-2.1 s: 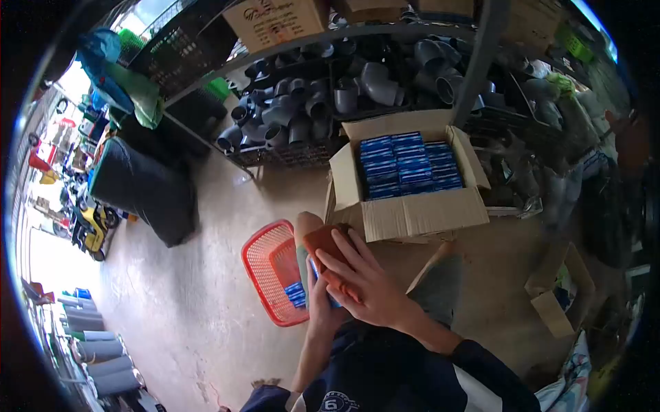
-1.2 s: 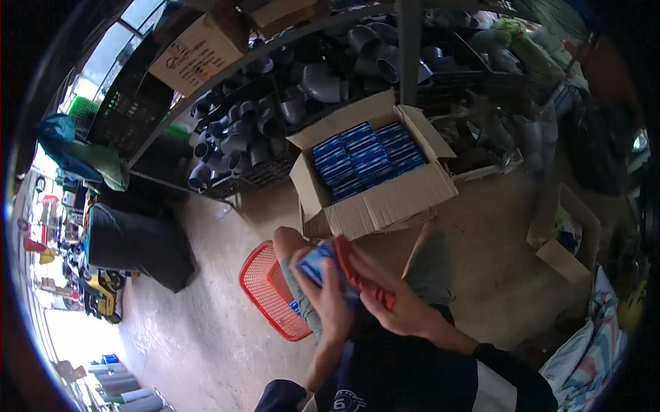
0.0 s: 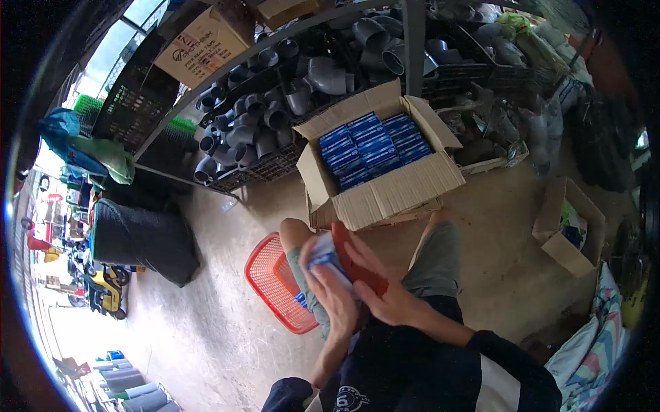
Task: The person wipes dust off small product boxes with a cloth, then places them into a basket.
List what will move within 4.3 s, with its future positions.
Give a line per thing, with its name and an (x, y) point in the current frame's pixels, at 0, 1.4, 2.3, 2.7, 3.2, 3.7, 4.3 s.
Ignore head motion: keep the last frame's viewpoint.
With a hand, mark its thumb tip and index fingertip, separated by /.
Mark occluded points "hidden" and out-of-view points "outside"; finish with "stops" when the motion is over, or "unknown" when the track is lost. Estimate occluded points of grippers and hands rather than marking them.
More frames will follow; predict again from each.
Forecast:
orange-red cloth: (356, 266) (387, 264) (398, 282) (384, 260) (359, 249) (368, 253) (376, 260)
small blue product box: (328, 264) (349, 258) (337, 262) (359, 257) (336, 264) (344, 266) (344, 271)
left hand: (311, 268)/(313, 240) (328, 240)/(336, 230) (295, 246)/(322, 238) (335, 240)/(347, 227) (324, 262)/(332, 241) (311, 261)/(330, 236) (303, 245)/(332, 240)
right hand: (354, 284)/(344, 246) (387, 287)/(375, 253) (407, 280)/(386, 262) (383, 278)/(374, 236) (354, 259)/(347, 226) (367, 268)/(361, 228) (369, 281)/(368, 234)

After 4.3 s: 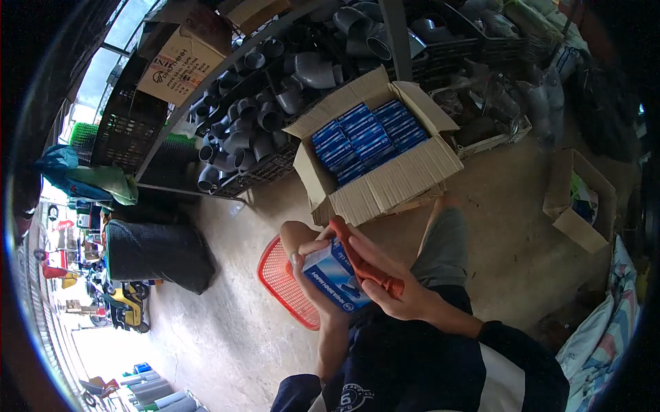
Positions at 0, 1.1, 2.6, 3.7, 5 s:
orange-red cloth: (363, 265) (377, 251) (334, 290) (420, 257) (398, 245)
small blue product box: (335, 276) (328, 246) (296, 277) (321, 270) hidden
left hand: (292, 254)/(320, 245) (303, 244)/(299, 229) (310, 275)/(272, 263) (327, 265)/(323, 260) (281, 262)/(281, 257)
right hand: (359, 285)/(351, 240) (377, 244)/(360, 231) (335, 286)/(332, 282) (410, 247)/(430, 244) (407, 234)/(405, 235)

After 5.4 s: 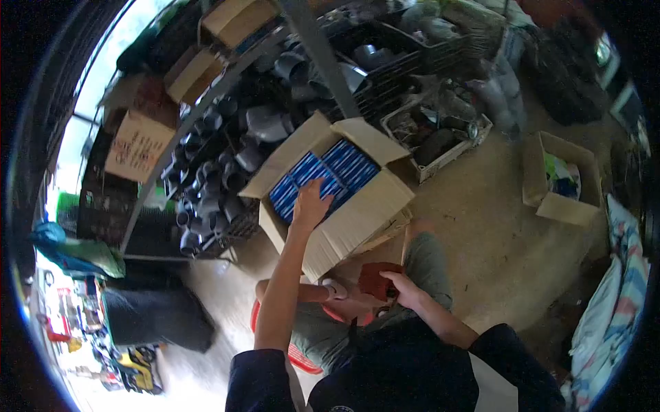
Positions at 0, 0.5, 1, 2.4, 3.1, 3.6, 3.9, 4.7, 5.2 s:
orange-red cloth: (377, 280) (380, 279) (338, 298) (334, 300) (288, 317) (323, 311) (322, 308) (338, 309) (308, 328)
small blue product box: (318, 188) (301, 197) (309, 318) (308, 312) (305, 340) (291, 328) (286, 317) (297, 328) (290, 326)
left hand: (328, 194)/(321, 179) (301, 201)/(286, 190) (298, 320)/(300, 297) (301, 319)/(288, 297) (270, 327)/(276, 298) (255, 345)/(266, 297) (288, 320)/(265, 307) (286, 326)/(271, 303) (286, 324)/(285, 299)
right hand: (381, 271)/(377, 271) (382, 271)/(377, 272) (334, 313)/(325, 288) (343, 293)/(319, 295) (292, 336)/(273, 296) (309, 314)/(295, 292) (308, 305)/(298, 288) (330, 303)/(314, 288) (305, 341)/(282, 313)

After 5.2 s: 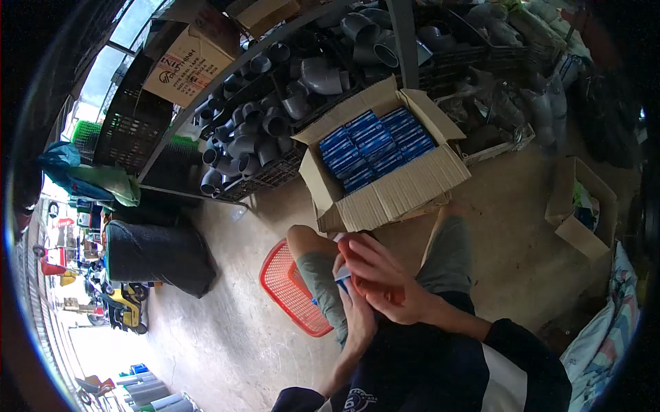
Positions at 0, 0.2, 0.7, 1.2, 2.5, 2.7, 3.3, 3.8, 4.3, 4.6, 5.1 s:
orange-red cloth: (371, 281) (366, 279) (378, 275) (351, 279) (412, 259) (410, 261) (413, 256) (402, 257) (418, 250) stops
small blue product box: (346, 278) (326, 281) (328, 254) (344, 286) (315, 290) (315, 290) (311, 291) (311, 291) hidden hidden hidden
left hand: (345, 275)/(341, 249) (302, 294)/(299, 258) (346, 261)/(291, 240) (374, 287)/(348, 254) (321, 292)/(319, 286) (320, 291)/(316, 283) (307, 288)/(297, 283) (307, 310)/(307, 306) (350, 188)/(343, 175) (351, 174)/(342, 149) (341, 170)/(329, 155)
right hand: (362, 295)/(347, 261) (358, 290)/(345, 255) (390, 252)/(362, 255) (364, 302)/(342, 269) (404, 237)/(411, 245) (398, 239)/(411, 247) (411, 238)/(416, 243) (413, 244)/(405, 244) (432, 241)/(421, 238) (428, 238)/(421, 237) (423, 239)/(417, 238)

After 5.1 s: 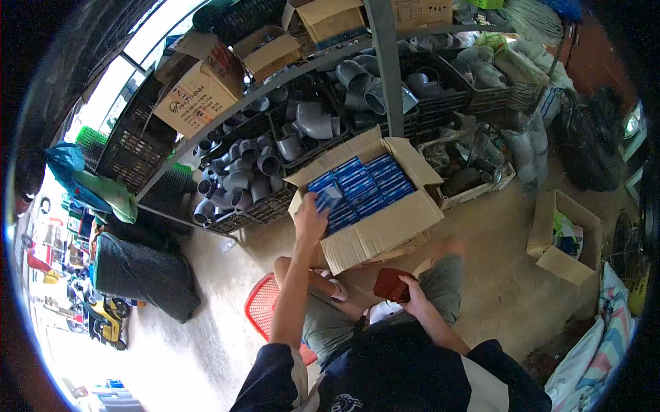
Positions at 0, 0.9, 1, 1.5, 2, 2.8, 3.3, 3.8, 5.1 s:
orange-red cloth: (392, 284) (301, 317) (295, 302) (346, 313) (311, 305) (318, 299) (334, 287) (315, 294) (306, 314)
small blue product box: (327, 199) (284, 313) (294, 315) (302, 310) (297, 288) (298, 285) (313, 293) (304, 294) (282, 297)
left hand: (326, 212)/(316, 197) (280, 306)/(276, 297) (291, 309)/(288, 300) (292, 301)/(282, 282) (296, 300)/(286, 283) (287, 292)/(294, 273) (287, 291)/(300, 272) (315, 294)/(299, 282) (249, 298)/(273, 276)
right hand: (400, 276)/(396, 275) (306, 338)/(292, 308) (302, 320)/(289, 290) (345, 311)/(335, 312) (317, 339)/(296, 313) (320, 334)/(303, 306) (327, 301)/(321, 260) (313, 320)/(303, 283) (310, 332)/(296, 303)

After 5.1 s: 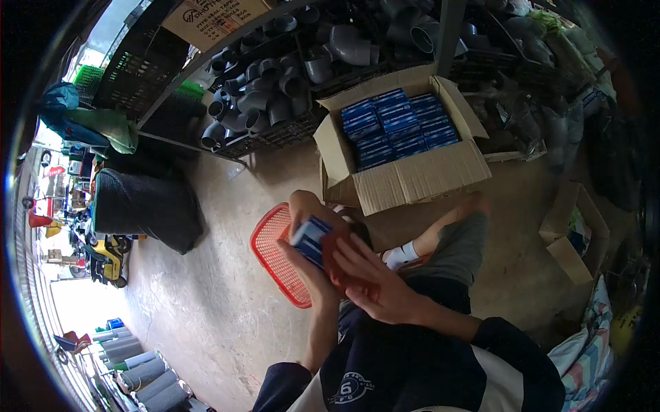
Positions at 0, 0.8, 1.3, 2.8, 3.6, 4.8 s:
orange-red cloth: (345, 268) (373, 268) (377, 258) (430, 260) (420, 256) (429, 263)
small blue product box: (315, 243) (322, 264) (359, 276) (298, 253) stops
left hand: (274, 243)/(302, 215) (300, 305)/(269, 233) (379, 301)/(312, 241) (301, 241)/(298, 245) (299, 247)/(298, 249) (307, 252)/(297, 245)
right hand: (347, 290)/(335, 254) (383, 253)/(360, 257) (386, 271)/(368, 239) (439, 246)/(432, 249) (426, 239)/(417, 243) (433, 247)/(423, 248)

